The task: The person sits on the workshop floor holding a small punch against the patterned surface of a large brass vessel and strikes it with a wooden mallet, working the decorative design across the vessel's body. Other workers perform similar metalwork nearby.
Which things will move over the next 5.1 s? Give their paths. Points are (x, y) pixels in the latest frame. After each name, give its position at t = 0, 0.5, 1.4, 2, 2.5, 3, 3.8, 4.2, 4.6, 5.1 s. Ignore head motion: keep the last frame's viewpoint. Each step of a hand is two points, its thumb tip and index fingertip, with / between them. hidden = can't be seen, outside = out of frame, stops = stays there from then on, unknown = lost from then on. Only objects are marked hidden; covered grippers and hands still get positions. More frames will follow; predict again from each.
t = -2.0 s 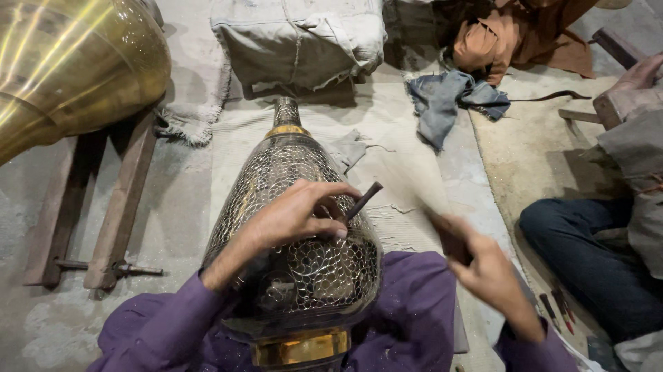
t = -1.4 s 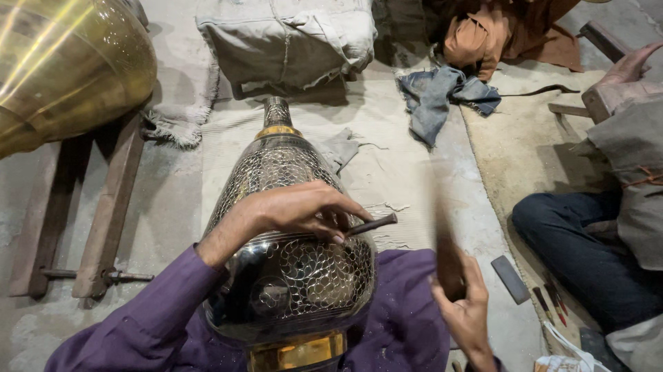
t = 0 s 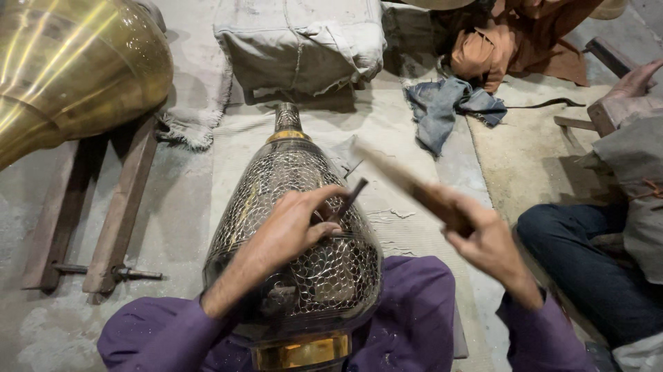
small dark metal punch: (350, 199) (340, 193) (318, 195) (306, 195) (310, 194) (319, 191) (334, 190) (366, 218) (371, 230) (373, 233)
wooden mallet stick: (414, 188) (429, 136) (395, 159) (355, 86) (357, 112) (377, 119) (418, 176) (411, 254) (435, 255) (424, 241)
left hand: (340, 227)/(349, 196) (338, 224)/(339, 189) (326, 219)/(318, 189) (321, 218)/(302, 185) (323, 218)/(304, 185) (331, 221)/(317, 186) (334, 224)/(333, 178) (342, 242)/(370, 212) (342, 246)/(377, 222) (342, 235)/(375, 225)
right hand: (444, 231)/(437, 186) (448, 194)/(439, 137) (460, 183)/(427, 144) (420, 136)/(393, 83) (424, 131)/(392, 102) (432, 157)/(407, 115) (463, 209)/(443, 163) (433, 284)/(419, 238) (441, 292)/(451, 255) (433, 287)/(446, 250)

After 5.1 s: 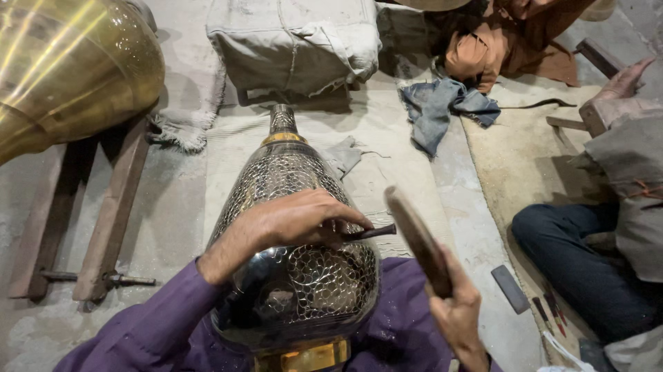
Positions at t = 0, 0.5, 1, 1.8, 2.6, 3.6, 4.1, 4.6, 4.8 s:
small dark metal punch: (370, 234) (359, 210) (334, 194) (312, 195) (348, 197) (328, 192) (331, 193) (356, 205) (356, 206)
wooden mallet stick: (420, 241) (420, 209) (394, 174) (364, 157) (398, 200) (398, 216) (410, 127) (451, 184) (426, 213)
left hand: (339, 236)/(372, 225) (340, 236)/(359, 206) (329, 223)/(334, 192) (323, 223)/(312, 193) (339, 227)/(349, 190) (331, 223)/(326, 189) (334, 225)/(330, 190) (341, 234)/(354, 202) (340, 236)/(357, 199)
right hand: (429, 287)/(442, 249) (440, 255)/(442, 212) (443, 209)/(419, 168) (437, 171)/(403, 142) (422, 232)/(419, 194) (448, 240)/(416, 204) (442, 191)/(436, 135) (442, 235)/(460, 189) (454, 257)/(448, 208)

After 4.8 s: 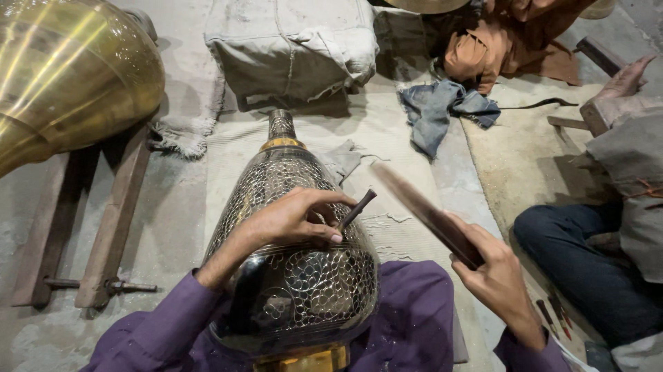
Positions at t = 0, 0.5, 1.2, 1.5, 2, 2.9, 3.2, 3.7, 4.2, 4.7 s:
small dark metal punch: (356, 210) (355, 211) (352, 209) (373, 229) (381, 257) (379, 255) (379, 260) (374, 242) (362, 221) (373, 233)
wooden mallet stick: (428, 216) (456, 198) (423, 226) (430, 249) (422, 278) (448, 292) (490, 296) (476, 287) (449, 245) (440, 242)
left hand: (341, 240)/(358, 202) (340, 240)/(355, 205) (340, 241)/(352, 209) (355, 258)/(375, 220) (350, 257)/(384, 253) (348, 261)/(382, 246) (348, 265)/(381, 253) (341, 245)/(367, 236) (347, 249)/(361, 214) (354, 257)/(375, 225)
right hand: (456, 260)/(449, 210) (453, 245)/(470, 200) (455, 269)/(449, 222) (443, 304)/(450, 258) (410, 326)/(434, 292) (412, 326)/(430, 308) (425, 325)/(450, 303) (422, 320)/(443, 298) (436, 295)/(457, 259) (444, 291)/(458, 254)

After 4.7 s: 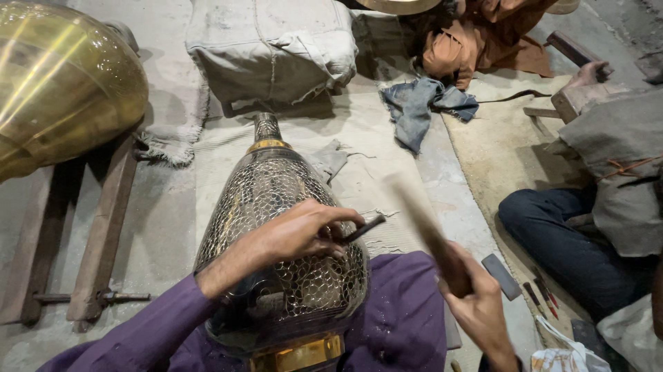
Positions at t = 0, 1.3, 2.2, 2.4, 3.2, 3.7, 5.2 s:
small dark metal punch: (364, 229) (372, 357) hidden hidden (322, 184) (340, 203) (326, 203)
wooden mallet stick: (430, 235) (481, 276) (453, 252) (448, 253) (438, 221) (413, 214) (385, 179)
black patterned brass vessel: (283, 251) (286, 226) (289, 237) (291, 240) (291, 251) stops
left hand: (347, 254)/(365, 221) (358, 364)/(370, 356) (350, 345)/(356, 317) (344, 329)/(342, 292) (316, 216)/(320, 170) (324, 230)/(341, 194) (322, 236)/(325, 196)
right hand: (437, 283)/(448, 245) (444, 303)/(451, 291) (414, 302)/(428, 285) (409, 296)/(423, 282) (413, 269)/(426, 267) (422, 261)/(427, 246) (426, 213)/(415, 183)

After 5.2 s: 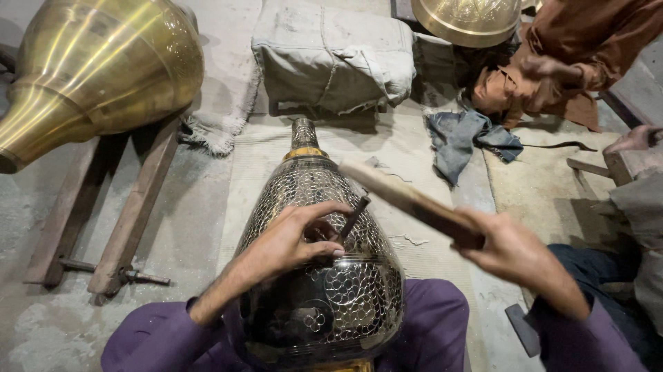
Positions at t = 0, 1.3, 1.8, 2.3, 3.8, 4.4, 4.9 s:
small dark metal punch: (353, 219) (370, 239) (378, 255) (376, 283) (375, 249) (375, 259) (370, 250)
wooden mallet stick: (412, 205) (440, 244) (446, 256) (478, 323) (478, 251) (446, 266) (477, 255)
left hand: (344, 252)/(353, 211) (352, 265)/(375, 225) (345, 268)/(384, 244) (340, 255)/(377, 268) (342, 261)/(380, 236) (323, 259)/(379, 247) (336, 263)/(373, 236)
right hand: (449, 247)/(443, 214) (467, 284)/(474, 251) (459, 287)/(465, 266) (454, 301)/(470, 290) (461, 290)/(472, 259) (454, 292)/(460, 270) (461, 284)/(471, 251)

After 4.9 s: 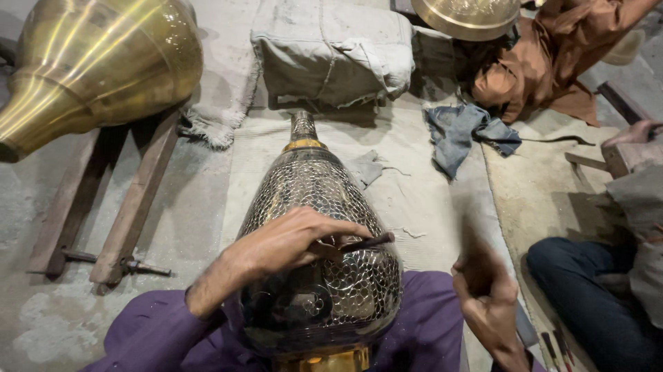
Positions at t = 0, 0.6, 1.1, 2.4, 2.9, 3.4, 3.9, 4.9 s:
small dark metal punch: (368, 243) (335, 212) (317, 210) (352, 219) (361, 224) (367, 234) (370, 264) (332, 217)
wooden mallet stick: (474, 248) (436, 158) (370, 125) (464, 185) (478, 193) (483, 214) (461, 289) (375, 187)
left hand: (335, 255)/(371, 229) (331, 242)/(334, 205) (319, 239)/(316, 202) (338, 245)/(354, 209) (346, 250)/(362, 212) (343, 253)/(370, 223) (336, 252)/(374, 249) (331, 245)/(330, 207)
right hand: (458, 277)/(469, 245) (452, 224)/(444, 171) (433, 189)/(400, 140) (465, 244)/(469, 202) (454, 254)/(461, 211) (446, 263)/(457, 233) (440, 281)/(453, 268) (437, 206)/(408, 165)

